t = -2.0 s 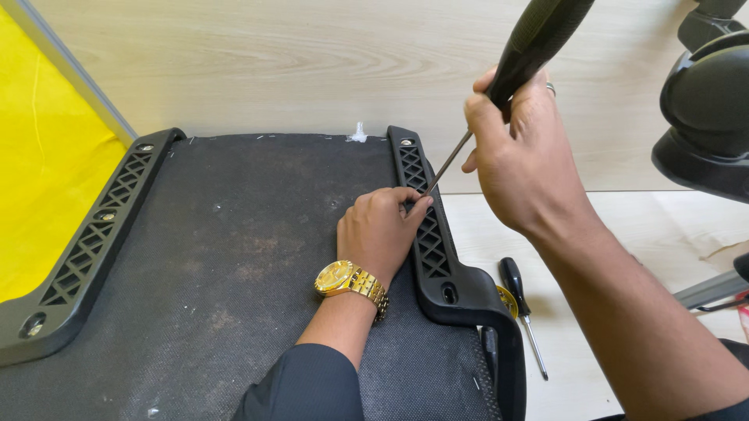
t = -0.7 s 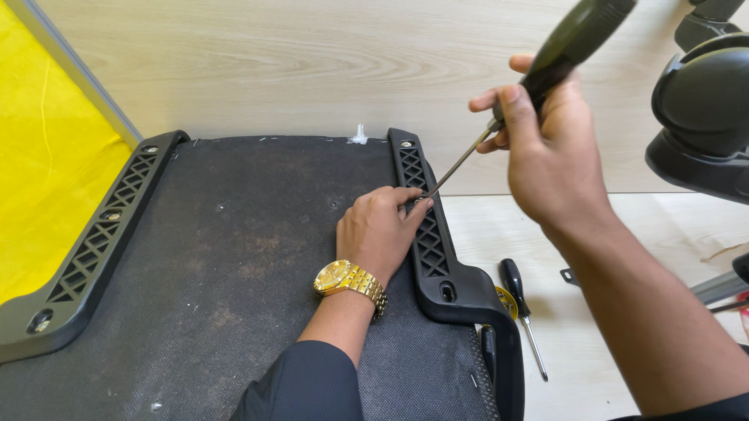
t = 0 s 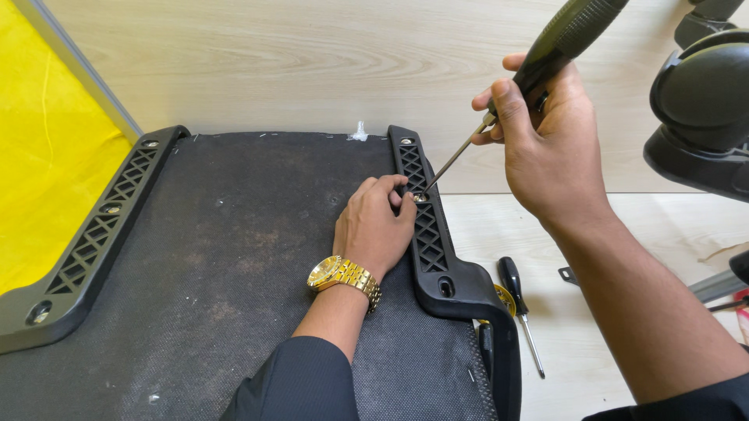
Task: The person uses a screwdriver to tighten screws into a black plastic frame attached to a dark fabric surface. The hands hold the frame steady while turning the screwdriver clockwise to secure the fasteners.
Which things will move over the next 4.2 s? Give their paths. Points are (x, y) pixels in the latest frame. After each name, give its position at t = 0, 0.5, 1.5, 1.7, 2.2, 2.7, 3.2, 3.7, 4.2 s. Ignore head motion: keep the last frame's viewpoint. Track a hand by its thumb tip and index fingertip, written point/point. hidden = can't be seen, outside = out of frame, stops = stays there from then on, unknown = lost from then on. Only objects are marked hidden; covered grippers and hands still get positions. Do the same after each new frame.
large black-handled screwdriver: (527, 80) (531, 81) (525, 73) (511, 78) (515, 72) (496, 79) (415, 96) (437, 88) (500, 74)
left hand: (409, 199)/(404, 185) (450, 219)/(397, 198) (454, 213)/(400, 206) (451, 212)/(401, 200) (452, 210)/(409, 191) (449, 209)/(417, 193) (448, 205)/(415, 187) (452, 209)/(414, 191) (450, 211)/(416, 194)
right hand: (500, 84)/(506, 62) (481, 85)/(496, 93) (493, 85)/(499, 77) (478, 89)/(486, 83) (483, 79)/(491, 72) (461, 90)/(473, 80) (401, 127)/(396, 104) (429, 126)/(409, 101) (464, 87)/(464, 93)

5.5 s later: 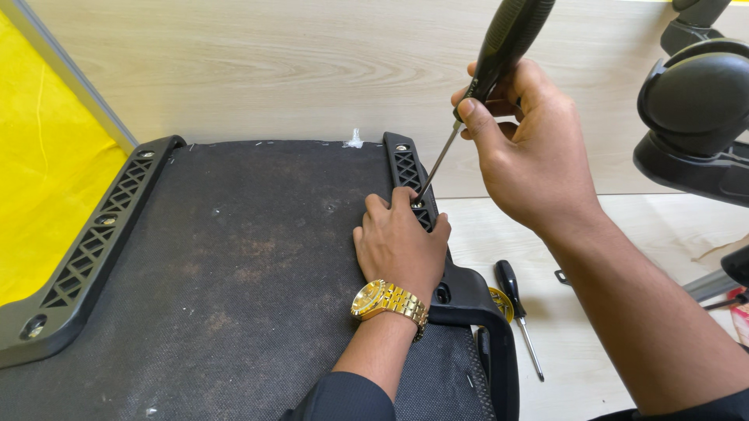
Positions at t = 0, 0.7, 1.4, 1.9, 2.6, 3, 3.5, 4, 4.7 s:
large black-handled screwdriver: (481, 85) (448, 93) (479, 104) (494, 104) (484, 108) (463, 104) (468, 98) (478, 95) (477, 99)
right hand: (465, 104)/(472, 73) (442, 116)/(438, 84) (446, 128)/(467, 88) (463, 123)/(472, 91) (444, 122)/(458, 97) (437, 116)/(451, 104) (472, 114)/(471, 70) (444, 106)/(466, 74) (471, 112)/(479, 85)

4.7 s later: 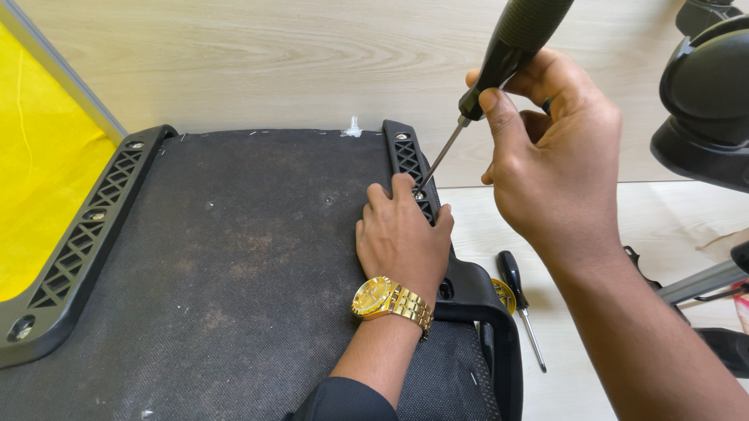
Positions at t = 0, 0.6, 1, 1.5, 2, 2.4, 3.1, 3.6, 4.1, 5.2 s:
large black-handled screwdriver: (489, 80) (485, 80) (481, 79) (500, 74) (550, 76) (595, 83) (511, 159) (456, 217) (457, 217) (459, 210)
left hand: (448, 210)/(408, 190) (447, 210)/(409, 204) (448, 209)/(408, 200) (448, 209)/(408, 196) (444, 207)/(404, 204) (453, 228)/(411, 191) (416, 212)/(407, 198) (406, 212)/(407, 196) (409, 212)/(411, 195) (410, 193)/(416, 194)
right hand: (483, 95)/(492, 64) (454, 96)/(472, 46) (468, 105)/(471, 75) (461, 98)/(487, 66) (530, 89)/(558, 29) (577, 84)/(600, 33) (465, 151)/(479, 176) (420, 217)/(421, 247) stops

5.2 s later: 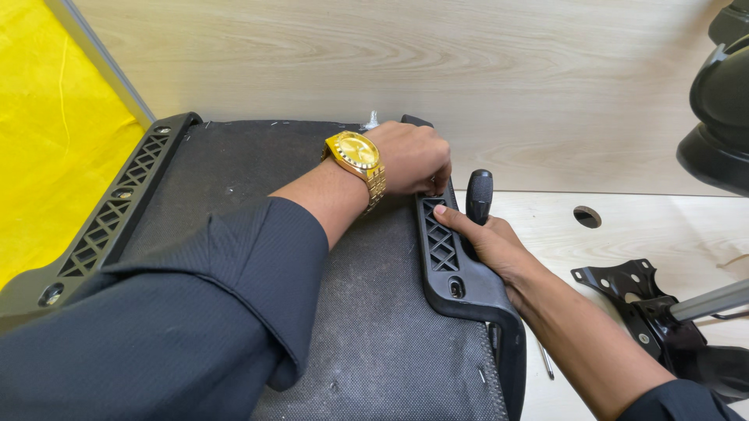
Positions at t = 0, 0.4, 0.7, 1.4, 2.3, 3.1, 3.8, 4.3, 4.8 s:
large black-handled screwdriver: (477, 208) (478, 207) (478, 208) (477, 208) (432, 147) (491, 107) (562, 93) (534, 84) (535, 71)
left hand: (429, 189)/(435, 190) (429, 184)/(427, 185) (443, 182)/(444, 171) (433, 209)/(429, 191) (423, 214)/(425, 194) (424, 213)/(424, 195) (424, 210)/(419, 190) (424, 207)/(418, 189) (427, 210)/(410, 184)
right hand: (437, 213)/(438, 242) (438, 213)/(439, 241) (440, 213)/(439, 240) (452, 202)/(453, 234) (412, 148)/(417, 128) (467, 95)/(492, 68) (543, 104)/(535, 84) (518, 93)/(515, 68) (520, 86)/(516, 51)

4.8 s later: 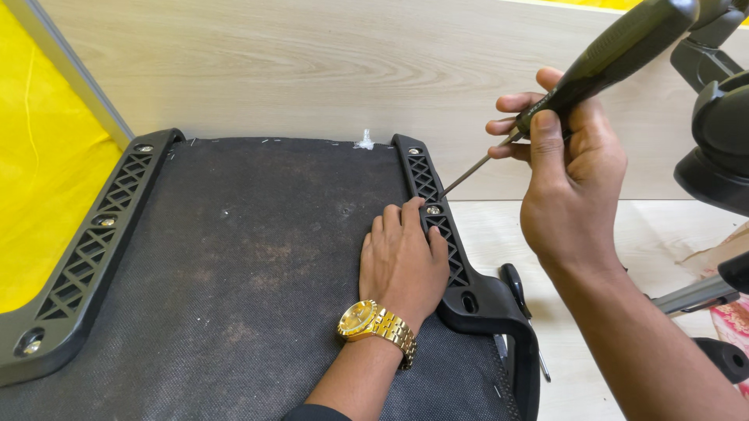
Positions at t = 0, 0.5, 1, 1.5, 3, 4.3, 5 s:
large black-handled screwdriver: (559, 98) (535, 100) (516, 99) (515, 91) (520, 95) (508, 97) (502, 98)
right hand: (546, 114)/(538, 77) (520, 119)/(512, 77) (512, 112)/(506, 60) (483, 102)/(495, 81) (499, 108)/(497, 101) (482, 118)/(478, 103) (469, 98)/(490, 70)

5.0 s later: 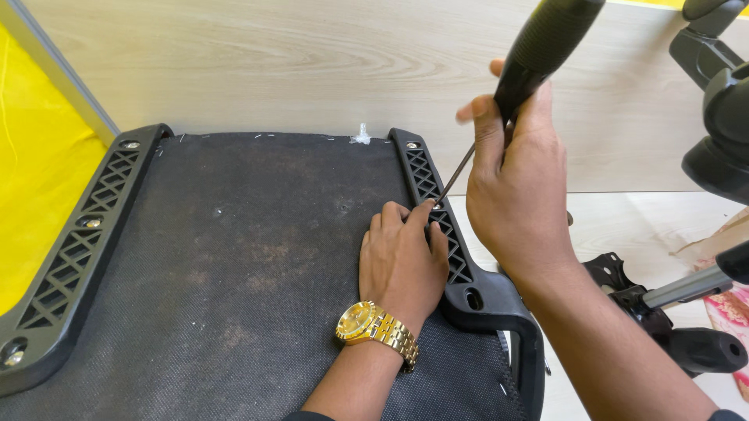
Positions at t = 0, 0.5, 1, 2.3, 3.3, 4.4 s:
large black-handled screwdriver: (511, 94) (472, 94) (492, 81) (533, 90) (523, 99) (557, 94)
right hand: (477, 93)/(498, 64) (446, 108)/(468, 83) (477, 88)/(479, 63) (513, 105)/(513, 71) (488, 99)/(497, 82) (541, 104)/(527, 91)

